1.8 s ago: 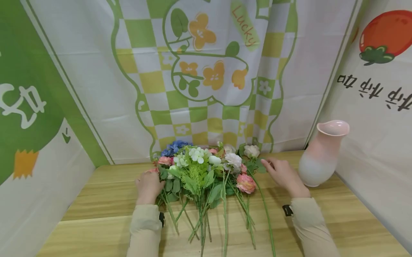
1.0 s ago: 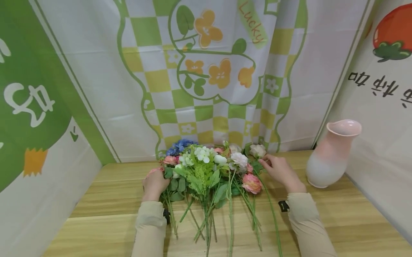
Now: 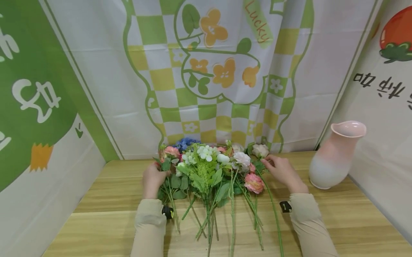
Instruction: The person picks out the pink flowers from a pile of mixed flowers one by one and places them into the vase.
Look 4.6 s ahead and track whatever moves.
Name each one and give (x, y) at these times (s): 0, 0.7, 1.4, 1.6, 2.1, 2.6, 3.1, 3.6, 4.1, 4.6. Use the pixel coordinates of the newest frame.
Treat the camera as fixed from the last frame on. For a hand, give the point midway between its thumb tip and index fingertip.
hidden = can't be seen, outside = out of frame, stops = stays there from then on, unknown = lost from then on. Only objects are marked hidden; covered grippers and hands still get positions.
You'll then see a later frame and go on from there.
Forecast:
pink peony stem with two blooms and a bud: (169, 161) (158, 145) (144, 133) (138, 132) (152, 131) (168, 132) (184, 135) (198, 136) (205, 138) (206, 137)
left hand: (162, 170) (158, 160) (149, 146) (148, 144) (164, 141) (181, 138) (195, 141) (205, 143) (212, 145) (212, 145)
right hand: (255, 160) (250, 156) (244, 148) (243, 147) (234, 147) (225, 148) (215, 151) (214, 153) (216, 153) (218, 153)

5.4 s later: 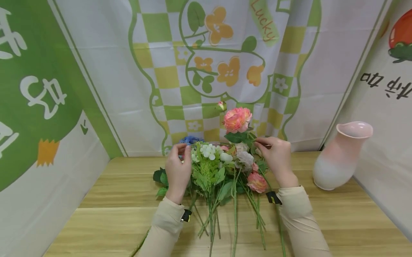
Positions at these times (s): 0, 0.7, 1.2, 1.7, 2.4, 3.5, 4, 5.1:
pink peony stem with two blooms and a bud: (239, 128) (265, 113) (278, 97) (291, 83) (324, 61) (345, 83) (341, 93) (340, 112)
left hand: (184, 145) (171, 155) (159, 163) (146, 166) (132, 171) (122, 177) stops
right hand: (248, 141) (274, 126) (285, 111) (299, 98) (324, 79) (338, 104) (338, 111) (340, 122)

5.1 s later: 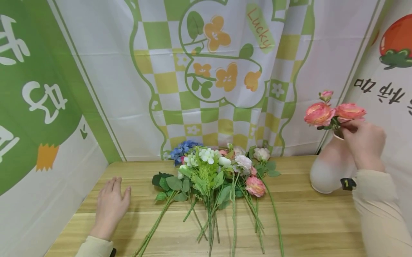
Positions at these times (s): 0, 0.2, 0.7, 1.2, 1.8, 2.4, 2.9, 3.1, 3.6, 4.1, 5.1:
pink peony stem with two blooms and a bud: (334, 116) (334, 116) (337, 117) (339, 117) (340, 118) (343, 119) stops
left hand: (122, 181) (121, 181) (121, 181) (122, 181) (123, 181) (134, 173) (147, 165) (153, 161) (172, 155) (193, 155) (235, 174)
right hand: (335, 126) (332, 127) (332, 126) (334, 128) (335, 128) (342, 128) (323, 130) (314, 133) (295, 140) (288, 143) (285, 145)

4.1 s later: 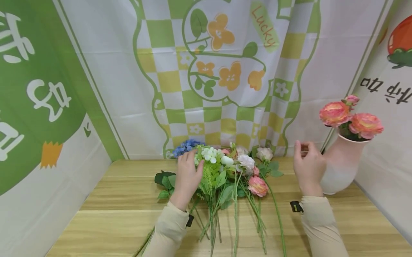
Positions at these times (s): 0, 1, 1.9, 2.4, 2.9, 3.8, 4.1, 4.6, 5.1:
pink peony stem with two blooms and a bud: (257, 186) (257, 186) (257, 186) (259, 186) (260, 187) (263, 189) (265, 189) (265, 179) (266, 168)
left hand: (196, 154) (238, 174) (245, 175) (245, 176) (249, 183) (251, 183) (254, 186) (254, 176) (255, 166)

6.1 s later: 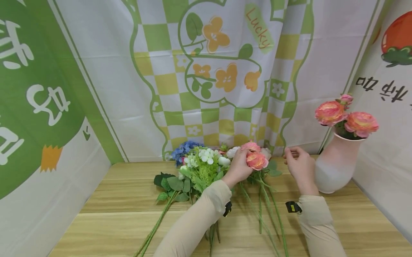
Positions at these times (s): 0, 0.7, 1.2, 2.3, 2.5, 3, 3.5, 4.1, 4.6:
pink peony stem with two blooms and a bud: (256, 160) (251, 153) (250, 147) (235, 127) (236, 127) (231, 133) (228, 139) (223, 145) (221, 151)
left hand: (247, 160) (243, 154) (244, 148) (233, 126) (233, 126) (227, 133) (223, 140) (219, 144) (217, 150)
right hand: (278, 149) (277, 149) (278, 149) (272, 148) (273, 148) (271, 148) (258, 150) (240, 156) (235, 155)

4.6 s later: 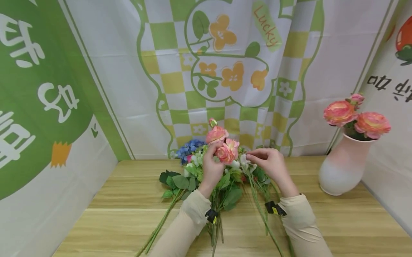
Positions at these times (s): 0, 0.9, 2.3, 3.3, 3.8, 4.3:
pink peony stem with two blooms and a bud: (227, 150) (229, 159) (230, 159) (244, 153) (252, 148) (260, 145)
left hand: (222, 149) (223, 159) (223, 158) (203, 160) (194, 160) (182, 164)
right hand: (240, 155) (235, 163) (237, 162) (251, 156) (258, 153) (266, 148)

